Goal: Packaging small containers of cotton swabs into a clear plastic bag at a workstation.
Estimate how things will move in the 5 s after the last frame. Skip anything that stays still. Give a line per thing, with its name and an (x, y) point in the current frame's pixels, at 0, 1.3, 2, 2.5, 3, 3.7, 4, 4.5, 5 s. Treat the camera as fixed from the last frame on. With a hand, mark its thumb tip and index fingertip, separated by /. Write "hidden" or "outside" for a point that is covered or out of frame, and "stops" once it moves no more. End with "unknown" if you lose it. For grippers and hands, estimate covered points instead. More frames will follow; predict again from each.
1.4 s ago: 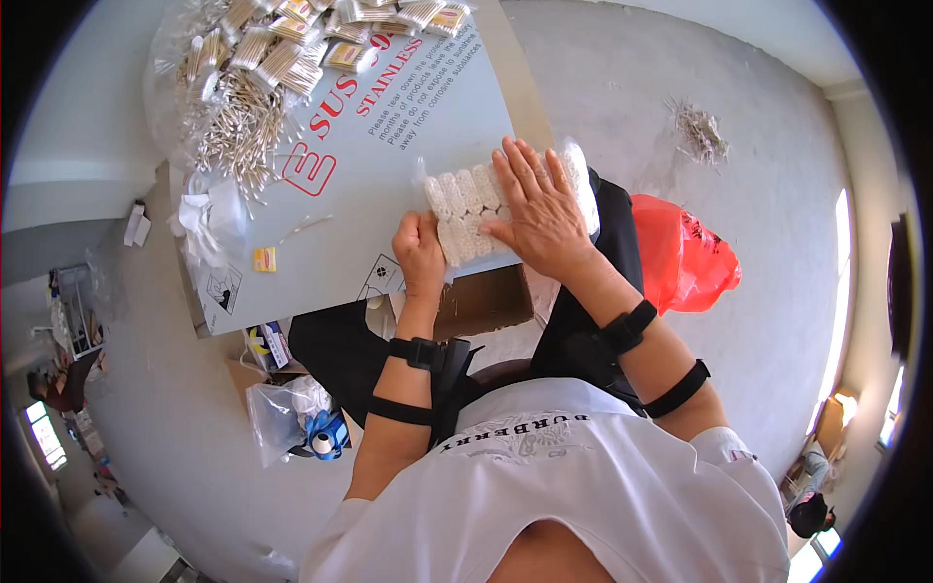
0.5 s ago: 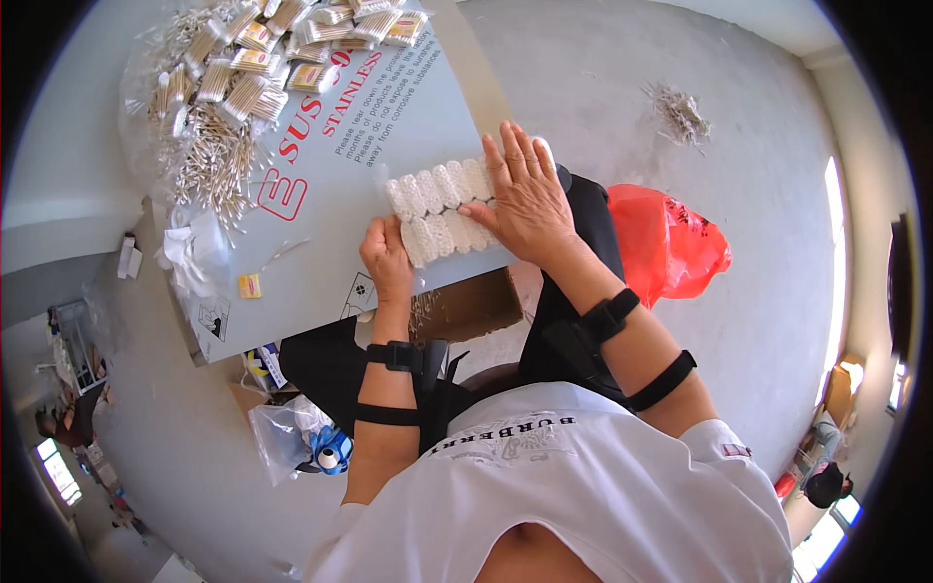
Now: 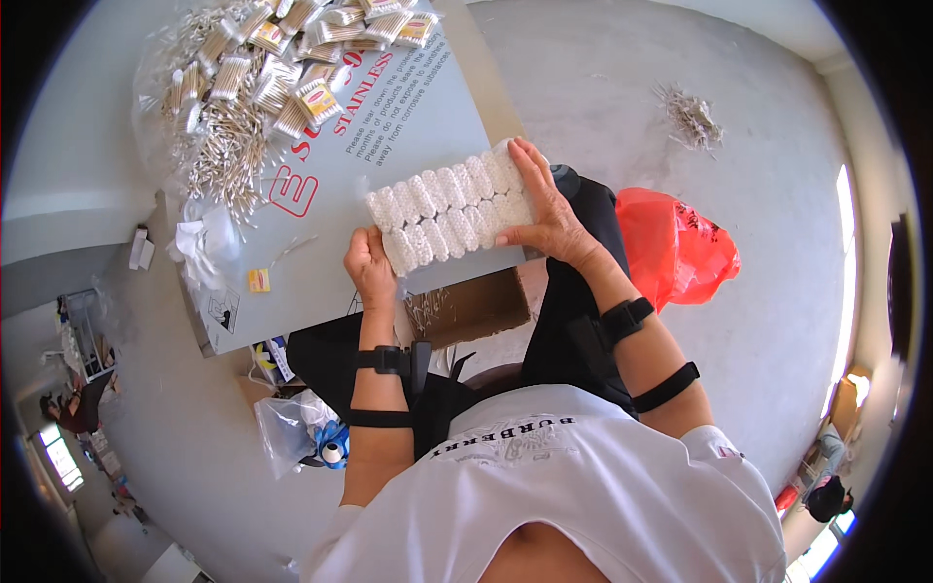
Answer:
right hand: (494, 250)/(510, 144) (391, 248)/(391, 181) (495, 199)/(485, 157) (536, 207)/(521, 158) (525, 214)/(509, 175) (512, 215)/(498, 176) (500, 221)/(486, 182) (486, 223)/(475, 186) (474, 228)/(463, 190)

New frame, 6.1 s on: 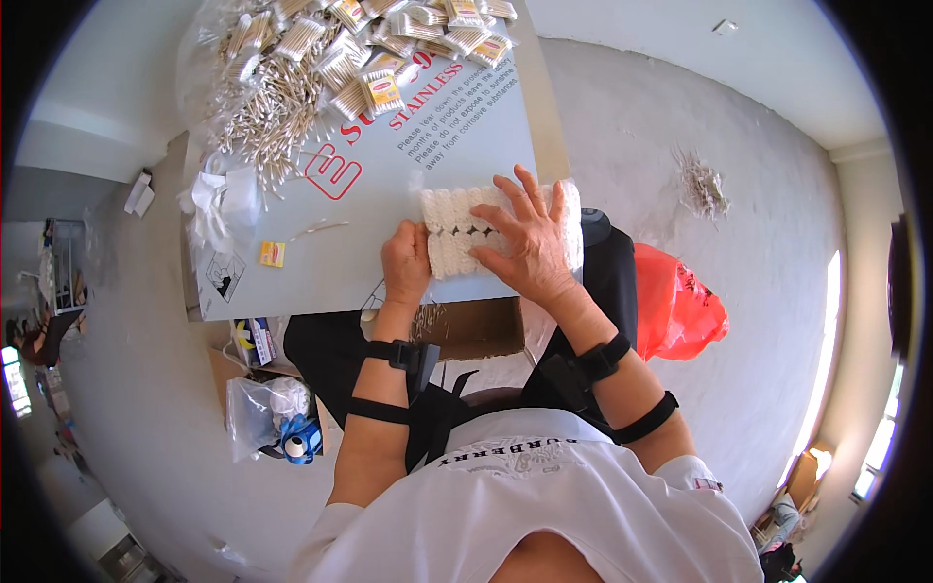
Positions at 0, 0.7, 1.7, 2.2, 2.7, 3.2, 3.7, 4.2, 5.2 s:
large clear plastic bag of cotton swab packs: (500, 227) (502, 228) (482, 243) (479, 233) (469, 257) (468, 259) (468, 246) (495, 243) (495, 234)
small cotton swab pack with yellow label: (299, 39) (299, 39) (299, 39) (299, 39) (299, 39) (292, 41) (306, 110) (482, 227) (516, 229)
left hand: (424, 221)/(415, 239) (424, 222)/(416, 239) (473, 250)/(458, 248) (473, 299)/(469, 296) (301, 79)/(286, 55) (293, 58)/(276, 37) (296, 124)/(304, 84) (486, 233)/(440, 179) (516, 254)/(510, 184)
right hand: (478, 254)/(475, 217) (457, 252)/(456, 211) (542, 213)/(540, 195) (555, 200)/(559, 197) (549, 243)/(551, 222) (553, 239)/(554, 222) (540, 210)/(548, 198) (548, 212)/(549, 211) (550, 214)/(548, 211)

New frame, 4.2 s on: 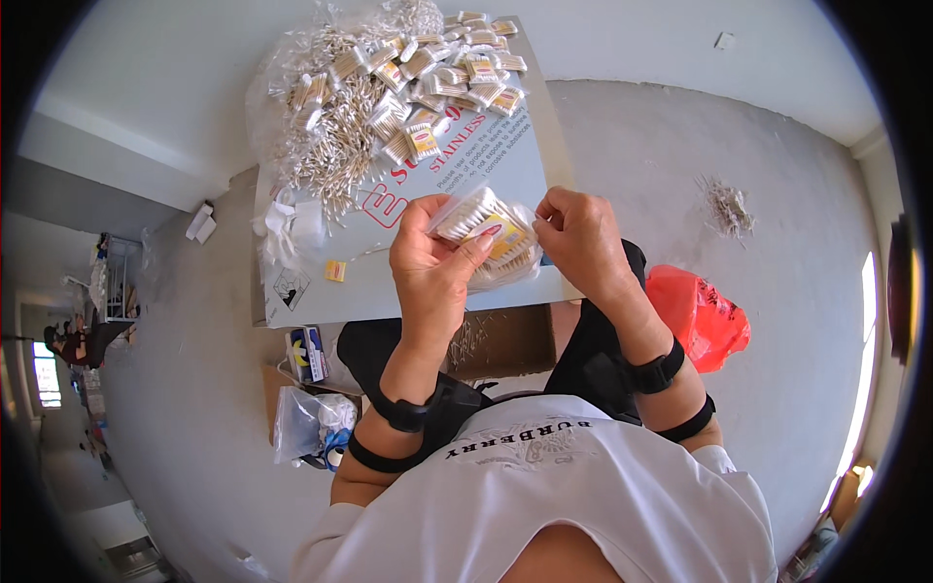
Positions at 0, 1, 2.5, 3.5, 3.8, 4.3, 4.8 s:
large clear plastic bag of cotton swab packs: (503, 248) (501, 240) (494, 277) (466, 251) (466, 251) (466, 251) (477, 235)
small cotton swab pack with yellow label: (484, 229) (516, 234) (519, 272) hidden hidden (504, 240) (504, 237)
small cotton swab pack with yellow label: (385, 120) (385, 120) (383, 128) (423, 177) (460, 210) (435, 215) (417, 192)
left hand: (486, 232)/(456, 199) (518, 255)/(507, 202) (384, 133)/(370, 127) (415, 170)/(411, 175) (375, 162)/(408, 159) (412, 171)/(416, 174) (399, 165)/(399, 169)
right hand: (543, 224)/(545, 224) (545, 226)/(545, 224) (564, 256)/(571, 254) (470, 224)/(446, 159) (481, 220)/(451, 219) (513, 235)/(512, 229) (528, 249)/(530, 241)

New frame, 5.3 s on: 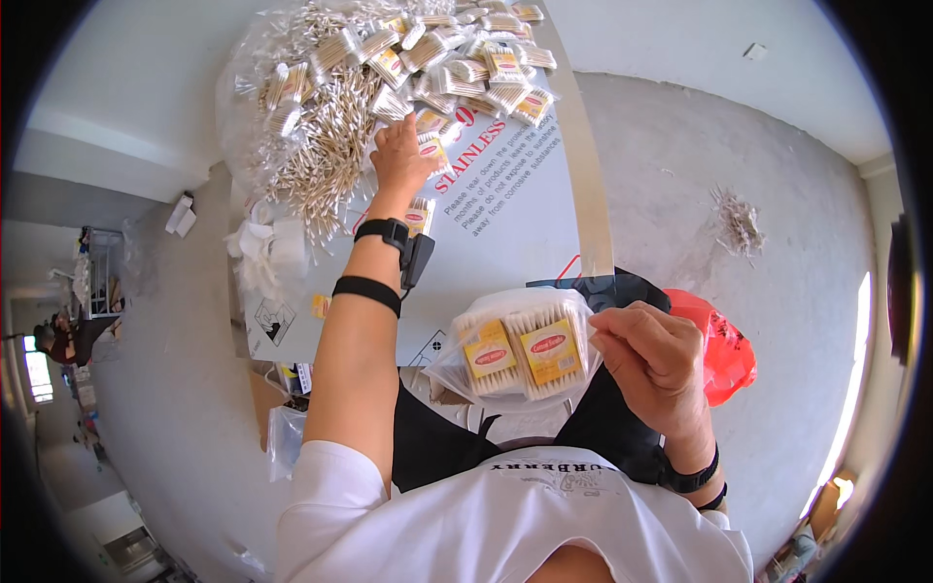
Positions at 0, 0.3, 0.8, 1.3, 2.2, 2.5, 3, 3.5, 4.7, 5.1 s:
large clear plastic bag of cotton swab packs: (519, 347) (509, 359) (519, 357) (518, 358) (534, 349) (515, 361) (517, 362) (510, 364) (528, 347) (524, 340)
small cotton swab pack with yellow label: (548, 350) (539, 351) (547, 333) (553, 331) (564, 327) hidden hidden hidden (566, 341) (559, 336)
small cotton swab pack with yellow label: (417, 217) (417, 217) (417, 217) (417, 217) (417, 217) (417, 217) (417, 217) (415, 209) (476, 207) (476, 207)
small cotton swab pack with yellow label: (430, 153) (414, 150) (480, 375) (493, 362) (496, 359) (486, 369) (486, 369) (485, 365) (496, 333) (485, 328)
left hand: (437, 157)/(410, 119) (419, 151)/(403, 133) (472, 354)/(470, 319) (472, 345)/(468, 310) (456, 302)/(456, 304) (449, 299)/(446, 304) (457, 312)/(454, 318) (433, 226)/(406, 200) (545, 436)/(562, 339) (519, 413)/(557, 338)
right hand: (596, 338)/(600, 326) (589, 352)/(592, 333) (552, 346)/(554, 325) (516, 368)/(519, 335) (497, 389)/(478, 341) (506, 389)/(477, 353) (510, 381)/(481, 343) (521, 383)/(508, 350) (590, 348)/(605, 342) (559, 331)/(594, 296)

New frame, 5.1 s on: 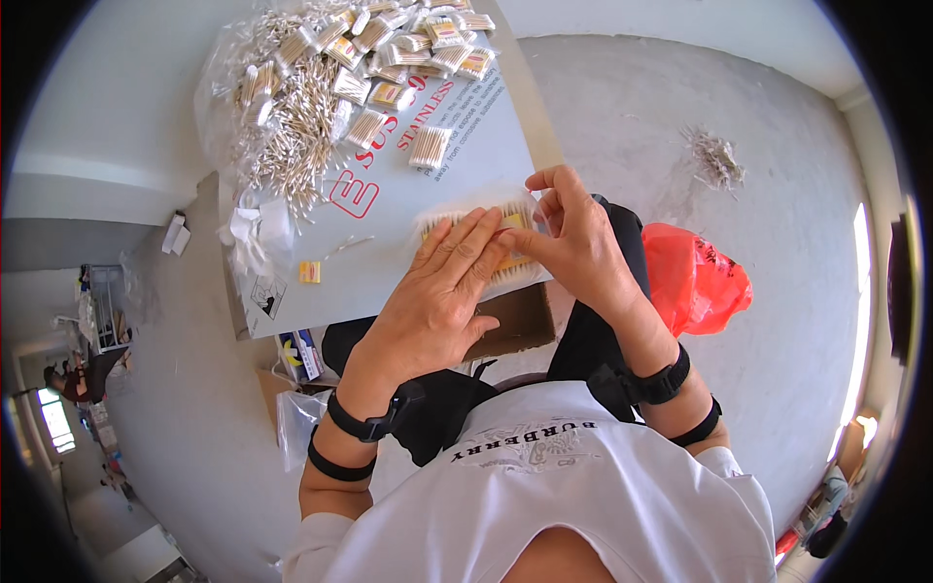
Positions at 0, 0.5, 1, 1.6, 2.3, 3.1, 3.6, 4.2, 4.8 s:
large clear plastic bag of cotton swab packs: (478, 245) (487, 253) (490, 251) (477, 252) (486, 252) (487, 250) (495, 241) stops
small cotton swab pack with yellow label: (512, 238) (526, 248) (525, 251) (509, 247) (513, 246) (518, 245) (526, 241) hidden hidden
small cotton swab pack with yellow label: (443, 242) (454, 247) (454, 246) (446, 251) (453, 252) (462, 254) (467, 244) (460, 244) (458, 242)
left hand: (492, 327)/(508, 237) (500, 325)/(522, 239) (505, 325)/(519, 231) (418, 259)/(387, 218) (425, 247)/(423, 223) (483, 297)/(477, 222) (479, 289)/(478, 215) (478, 283)/(480, 224) (433, 220)/(428, 238)
right hand: (513, 235)/(539, 197) (536, 234)/(548, 210) (532, 241)/(553, 220) (538, 243)/(547, 212) (449, 280)/(474, 245) (522, 261)/(510, 217) (526, 259)/(516, 204) (487, 256)/(487, 241) (459, 262)/(480, 239)

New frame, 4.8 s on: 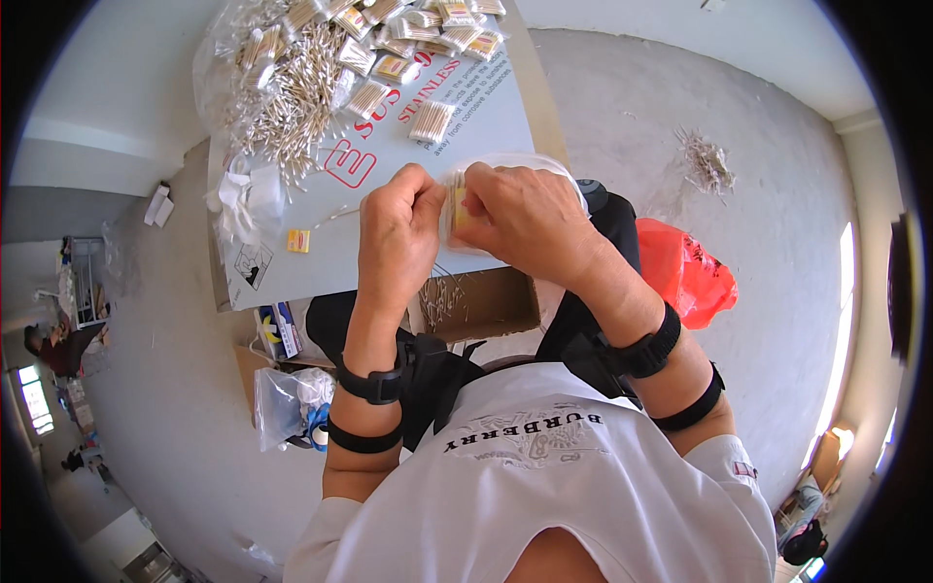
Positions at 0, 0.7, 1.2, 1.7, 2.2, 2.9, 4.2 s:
left hand: (439, 186)/(433, 205) (464, 244)/(466, 231) (493, 280)/(533, 218) (486, 280)/(520, 209) (490, 319)/(541, 218) (507, 283)/(544, 228) (499, 236)/(509, 223)
right hand: (463, 231)/(485, 210) (468, 222)/(484, 202) (466, 176)/(476, 181) (516, 164)/(510, 164) (568, 242)/(565, 226) (571, 250)/(579, 227) (568, 231)/(579, 213)

